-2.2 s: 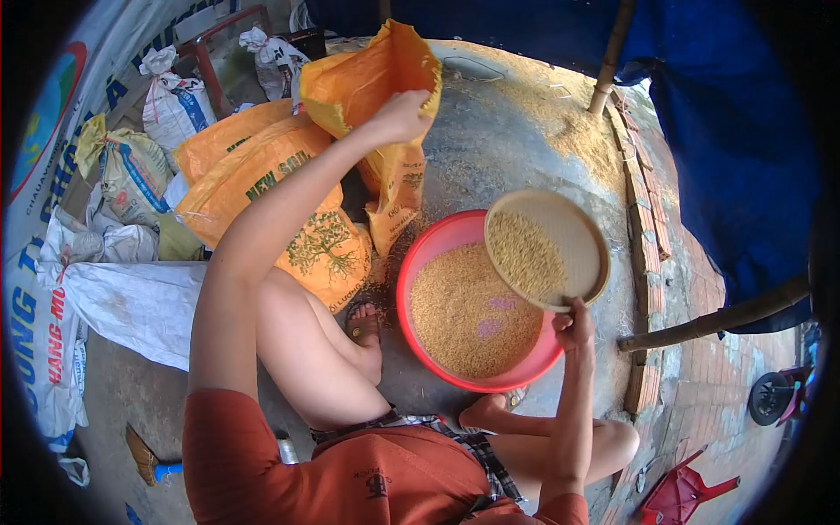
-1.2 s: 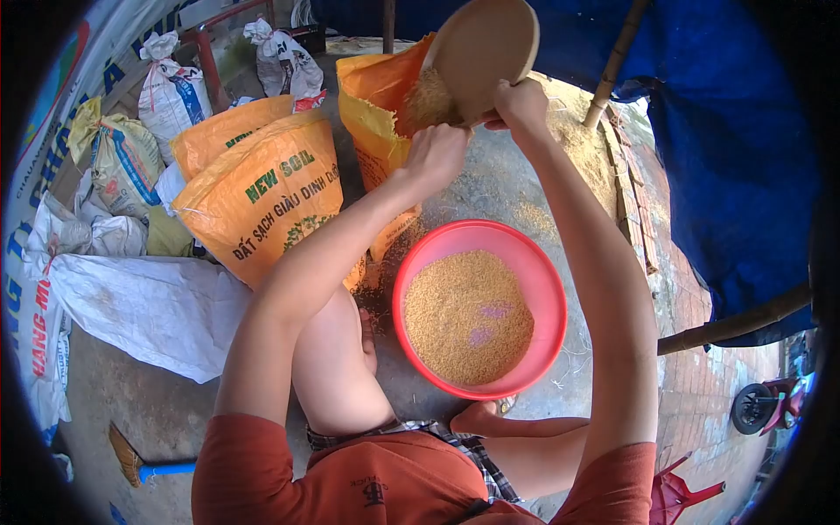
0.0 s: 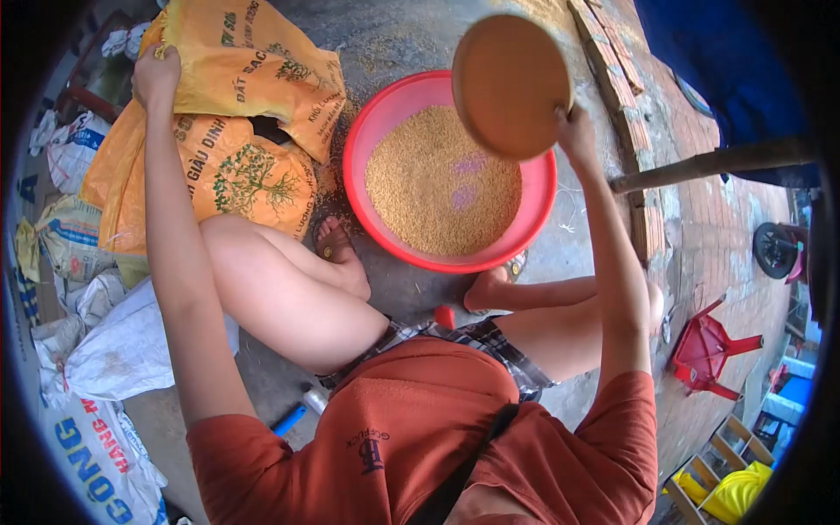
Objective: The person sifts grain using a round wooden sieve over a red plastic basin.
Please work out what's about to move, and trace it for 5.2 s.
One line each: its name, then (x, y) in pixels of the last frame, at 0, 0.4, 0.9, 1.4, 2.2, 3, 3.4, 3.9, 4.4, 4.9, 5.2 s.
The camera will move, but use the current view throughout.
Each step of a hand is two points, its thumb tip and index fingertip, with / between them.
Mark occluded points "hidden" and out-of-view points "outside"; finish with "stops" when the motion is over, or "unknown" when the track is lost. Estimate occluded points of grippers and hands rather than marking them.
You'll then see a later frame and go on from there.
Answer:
round wooden sieve: (512, 87) (517, 128) (513, 133) (504, 125) (485, 152) (464, 189) (457, 200) (467, 159) (425, 171) (440, 175) (437, 162)
left hand: (169, 47)/(157, 44) (404, 93)/(417, 67) (390, 178)/(391, 151) (396, 190)/(391, 163) (405, 203)/(397, 184) (417, 242)/(412, 221) (430, 196)/(424, 191) (377, 145)/(374, 142) (367, 141)/(370, 140) (348, 129)/(353, 127) (361, 130)/(365, 132)
right hand: (556, 105)/(560, 104) (555, 150)/(557, 141) (549, 161)/(550, 153) (543, 158)/(544, 144) (534, 170)/(531, 157) (501, 202)/(504, 212) (491, 207)/(496, 214) (489, 185)/(489, 191) (457, 198)/(460, 207) (477, 206)/(482, 213) (480, 191)/(483, 200)

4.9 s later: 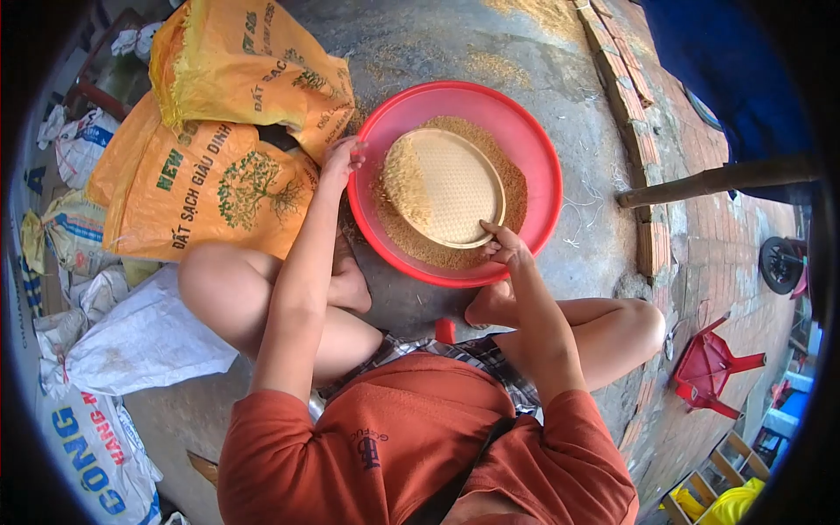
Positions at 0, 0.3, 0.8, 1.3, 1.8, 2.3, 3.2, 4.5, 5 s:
round wooden sieve: (445, 188) (442, 174) (459, 161) (452, 162) (448, 174) (454, 159) (462, 111) (465, 116) (456, 169)
left hand: (353, 139)/(358, 137) (366, 140)/(371, 142) (396, 139)/(392, 140) (388, 155)/(381, 148) (381, 168)/(379, 170) (387, 149)/(382, 144) (367, 115)/(369, 109) (375, 125)/(374, 118) (386, 162)/(384, 167)
right hand: (481, 220)/(486, 228) (484, 205)/(487, 214) (512, 190)/(510, 201) (507, 196)/(509, 203) (503, 192)/(507, 201) (507, 195)/(515, 196) (534, 166)/(534, 167) (537, 167)/(535, 168) (518, 190)/(517, 199)

